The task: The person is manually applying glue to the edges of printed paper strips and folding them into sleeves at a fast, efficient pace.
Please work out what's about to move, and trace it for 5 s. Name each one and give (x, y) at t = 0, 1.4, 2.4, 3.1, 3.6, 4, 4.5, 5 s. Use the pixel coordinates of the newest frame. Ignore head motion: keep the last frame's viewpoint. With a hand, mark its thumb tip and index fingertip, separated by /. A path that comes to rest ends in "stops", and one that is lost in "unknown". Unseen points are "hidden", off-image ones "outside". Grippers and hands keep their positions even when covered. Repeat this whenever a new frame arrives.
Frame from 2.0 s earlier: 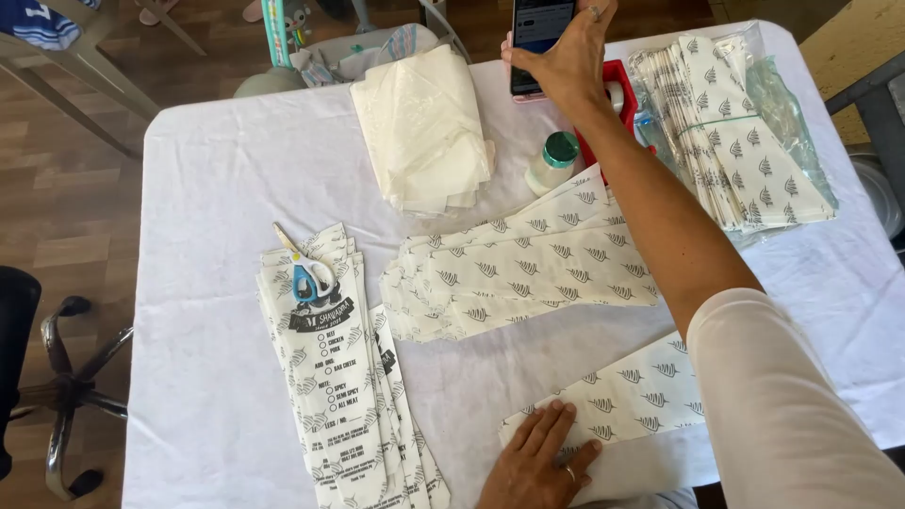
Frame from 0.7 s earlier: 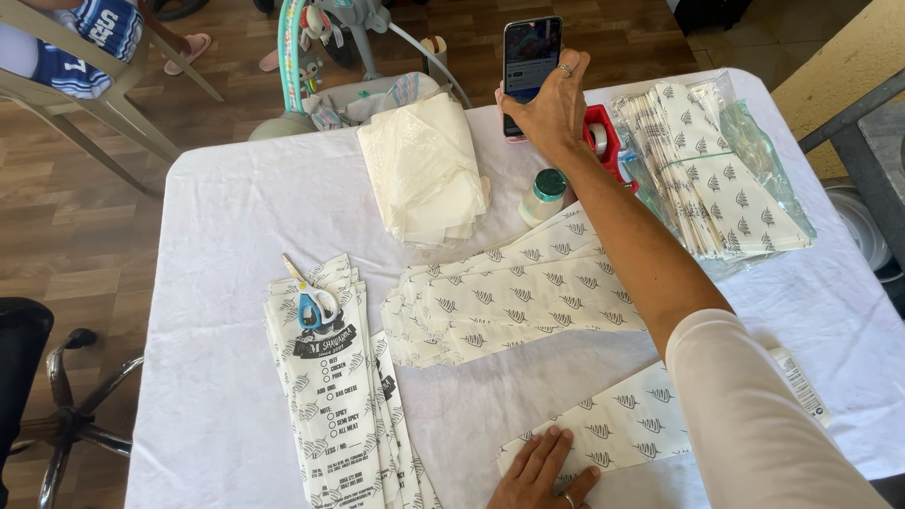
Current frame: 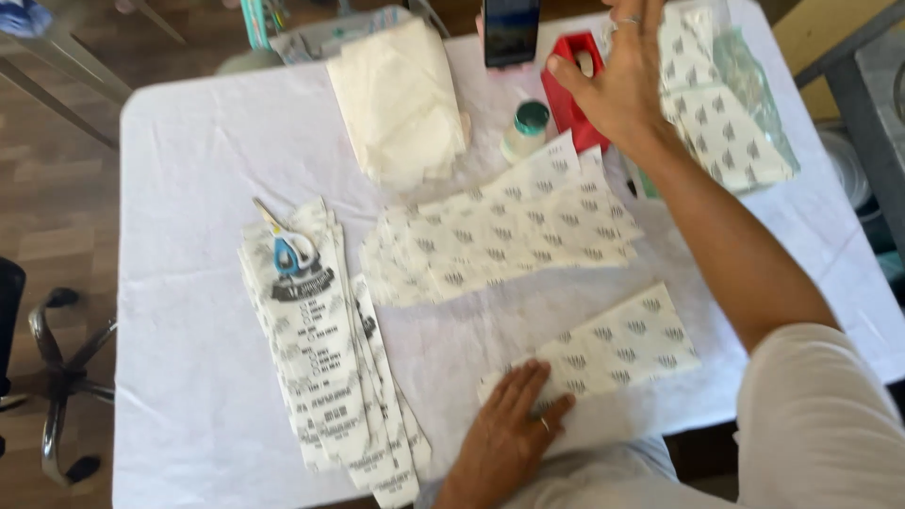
white glue bottle with red tip: (761, 315) (761, 315) (761, 315) (761, 315) (761, 315) (757, 315) (806, 367) (677, 365)
printed paper sleeve: (601, 356) (591, 354) (420, 383) (324, 371) (314, 345) stops
printed paper sleeve: (516, 238) (516, 238) (527, 224) (576, 346) (573, 362) (573, 351) (578, 351) (582, 355)
left hand: (560, 425)/(569, 397) (525, 418)/(492, 424) (395, 388)/(372, 356) (345, 323)/(327, 295) (441, 333)/(436, 317) (557, 371)/(545, 365) (566, 376)/(557, 369) (544, 354)/(543, 348)
right hand: (552, 60)/outside (622, 374)/(634, 293) (556, 264)/(541, 228) (622, 379)/(608, 357) (661, 378)/(672, 345) (751, 331)/(766, 307) (801, 377)/(832, 348) (663, 376)/(692, 357)

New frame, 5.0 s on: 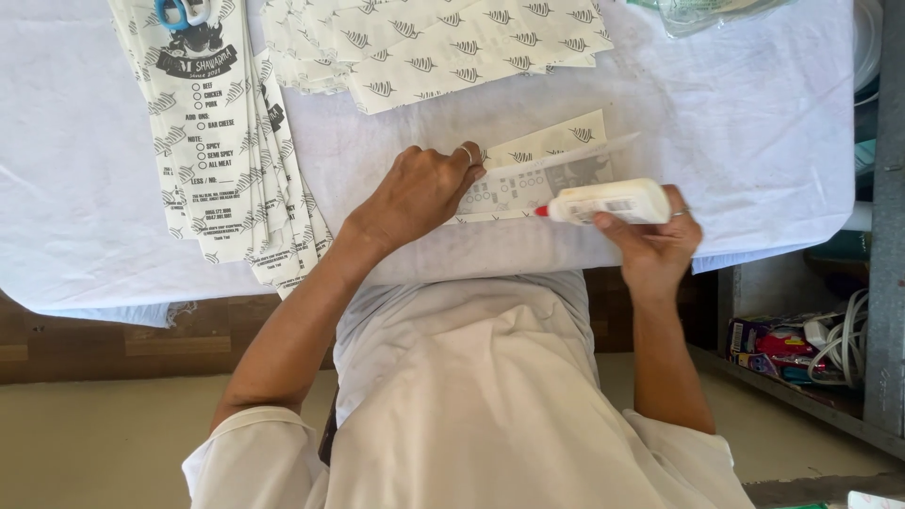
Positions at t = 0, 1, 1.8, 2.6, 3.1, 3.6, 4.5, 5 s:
white glue bottle with red tip: (608, 204) (508, 209) (681, 183) (671, 182) stops
left hand: (468, 171)/(468, 166) (468, 146)/(453, 164) (467, 223)/(473, 211) (446, 222)/(449, 221) (467, 240)/(469, 219) (432, 229)/(399, 252) (480, 233)/(471, 184) (509, 273)/(492, 204)
right hand: (593, 217)/(627, 199) (511, 217)/(538, 203) (700, 168)/(735, 136) (580, 203)/(578, 203) (536, 207)/(546, 194) (544, 215)/(558, 114) (477, 280)/(484, 154) (516, 286)/(543, 189)

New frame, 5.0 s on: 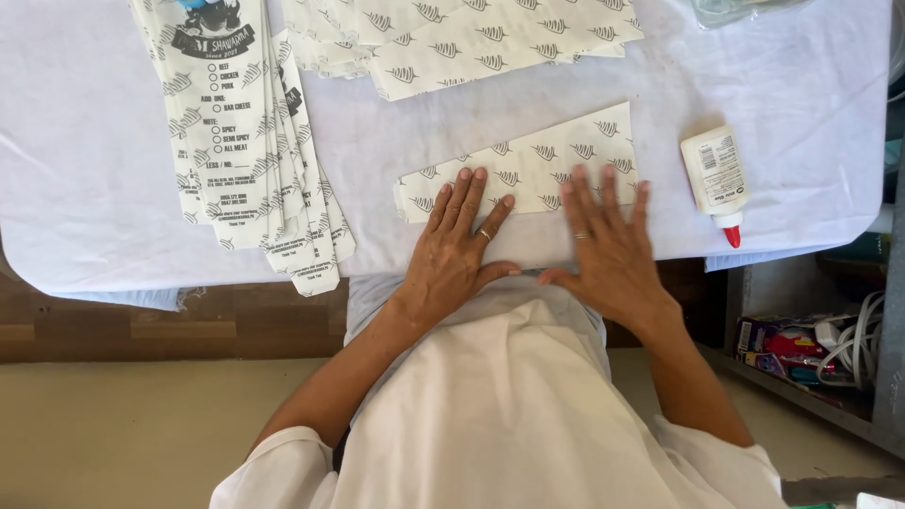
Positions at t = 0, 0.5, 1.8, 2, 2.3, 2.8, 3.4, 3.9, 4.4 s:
white glue bottle with red tip: (715, 178) (715, 178) (715, 178) (711, 171) (752, 184) (630, 184) (735, 175) (552, 192) (581, 164)
printed paper sleeve: (523, 171) (497, 228) (221, 107) stops
printed paper sleeve: (502, 42) (502, 42) (502, 42) (540, 160) (535, 160) (537, 160) (540, 162) (533, 156) (537, 154)
left hand: (526, 266)/(513, 196) (472, 259)/(462, 275) (242, 58)/(249, 41) (479, 187)/(475, 165) (501, 198)/(494, 185) (483, 170)/(480, 171) (481, 155)/(474, 169) (480, 145)/(476, 163) (484, 154)/(480, 168)
right hand: (533, 280)/(565, 182) (601, 108)/(610, 50) (658, 198)/(669, 174) (707, 190)/(766, 163) (736, 196)/(759, 186) (603, 200)/(635, 176) (715, 178)/(749, 172) (541, 204)/(568, 179) (579, 168)/(601, 151)

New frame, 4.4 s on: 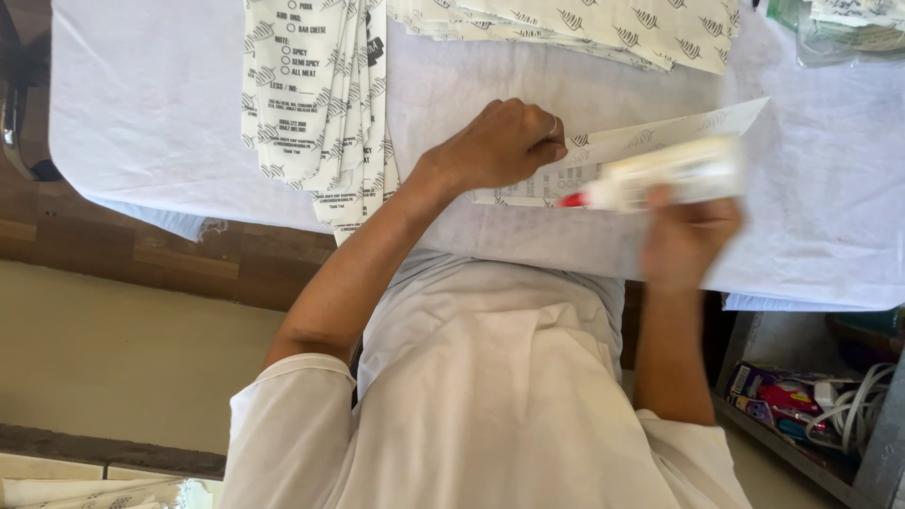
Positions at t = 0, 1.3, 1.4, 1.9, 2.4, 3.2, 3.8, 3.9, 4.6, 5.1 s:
white glue bottle with red tip: (662, 177) (794, 211) (794, 211) (794, 211) (794, 211) (794, 211) (794, 211) (794, 211) (794, 211) (810, 219)
printed paper sleeve: (608, 158) (600, 163) (597, 164) (603, 163) (599, 164) (547, 196) (292, 38) (297, 39) (289, 48) (312, 50)
printed paper sleeve: hidden hidden hidden hidden outside outside (595, 39) (595, 82) (592, 186) (603, 179)
left hand: (558, 147)/(548, 161) (531, 241)/(554, 185) (510, 242)/(500, 157) (616, 255)/(593, 148) (595, 260)/(592, 160) (479, 197)/(495, 167) (241, 72)/(265, 66) (272, 80)/(301, 27) (319, 2)/outside (559, 214)/(562, 198)
right hand: (651, 181)/(679, 168) (624, 186)/(635, 125) (621, 188)/(643, 119) (611, 200)/(640, 121) (609, 210)/(693, 109) (653, 34)/outside (638, 57)/(626, 37) (642, 91)/(621, 82) (642, 224)/(673, 182) (791, 234)/(822, 226)

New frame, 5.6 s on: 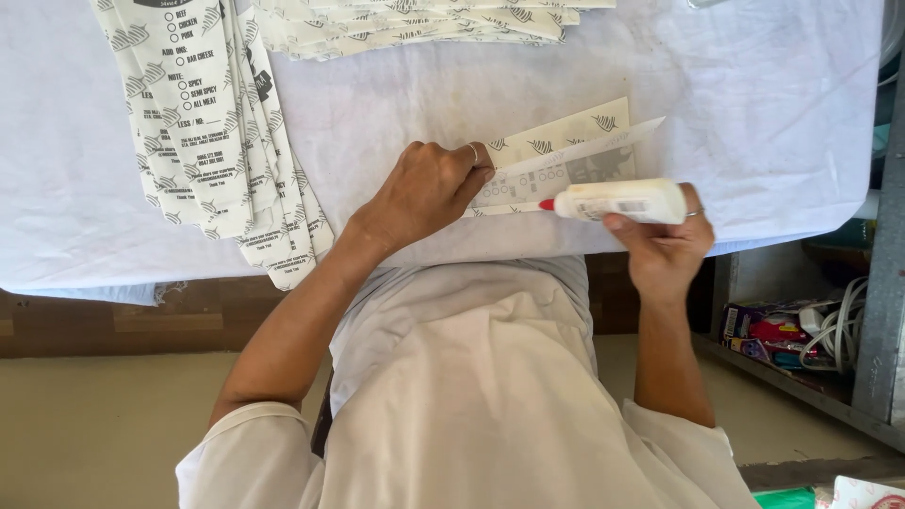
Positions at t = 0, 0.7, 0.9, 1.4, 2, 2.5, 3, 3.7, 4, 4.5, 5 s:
white glue bottle with red tip: (619, 202) (713, 196) (650, 198) (485, 208) (719, 175) (728, 172) stops
printed paper sleeve: (523, 167) (527, 168) (527, 168) (513, 158) (519, 171) (526, 164) (486, 188) (224, 89) (188, 72) (192, 90) (194, 88)
printed paper sleeve: hidden hidden hidden hidden hidden hidden hidden outside (491, 110) (507, 156) (501, 160)
left hand: (479, 171)/(476, 174) (478, 162)/(465, 179) (478, 158)/(475, 174) (477, 146)/(468, 165) (486, 228)/(496, 193) (469, 247)/(489, 207) (519, 268)/(496, 203) (162, 92)/(103, 52) (142, 80)/(163, 89) (231, 36)/outside (316, 87)/(331, 69)
right hand: (609, 219)/(642, 198) (704, 203)/(737, 192) (643, 207)/(676, 186) (482, 219)/(509, 209) (732, 171)/(787, 146) (550, 248)/(592, 176) (622, 160)/(638, 146) (495, 19)/(486, 15) (537, 144)/(523, 145) (538, 191)/(535, 179) (654, 165)/(649, 154)

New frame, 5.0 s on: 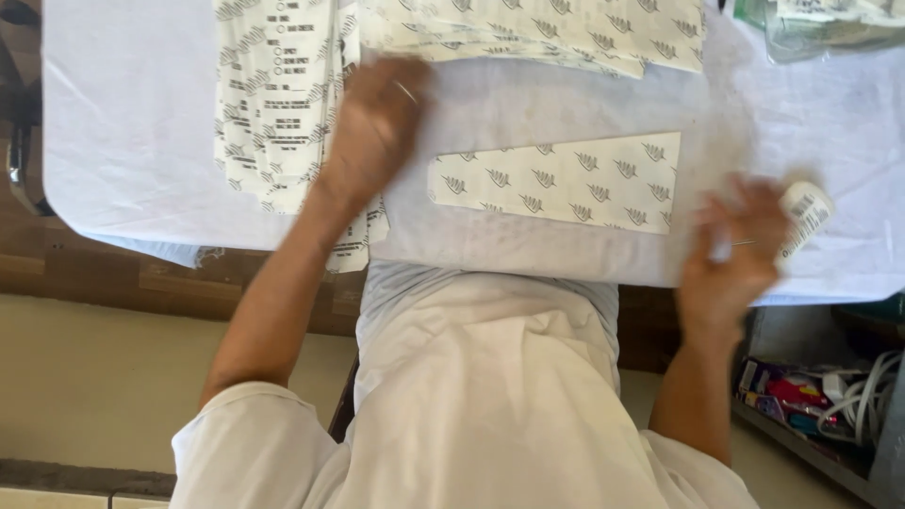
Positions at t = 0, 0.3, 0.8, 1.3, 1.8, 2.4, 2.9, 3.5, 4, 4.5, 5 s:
white glue bottle with red tip: (802, 219) (782, 225) (686, 220) (766, 232) (683, 224) (504, 198) (770, 214) (778, 217) stops
printed paper sleeve: (561, 181) (562, 176) (569, 176) (570, 174) (567, 173) (574, 165) (560, 177) (568, 175) (561, 177) (565, 175) (568, 174)
left hand: (406, 88)/(423, 74) (522, 213)/(522, 190) (527, 167)/(515, 164) (524, 157)/(511, 166) (521, 151)/(510, 165) (520, 145)/(514, 161) (518, 201)/(511, 207) (526, 212)/(530, 211) (499, 229)/(516, 210) (533, 200)/(522, 189) (537, 248)/(449, 148)
right hand: (715, 208)/(711, 196) (778, 223)/(855, 215) (676, 232)/(722, 217) (758, 233)/(799, 242) (677, 229)/(714, 225) (501, 209)/(532, 193) (780, 205)/(803, 192) (639, 217)/(637, 213) (582, 204)/(607, 136) (600, 207)/(653, 128) (597, 225)/(684, 113)

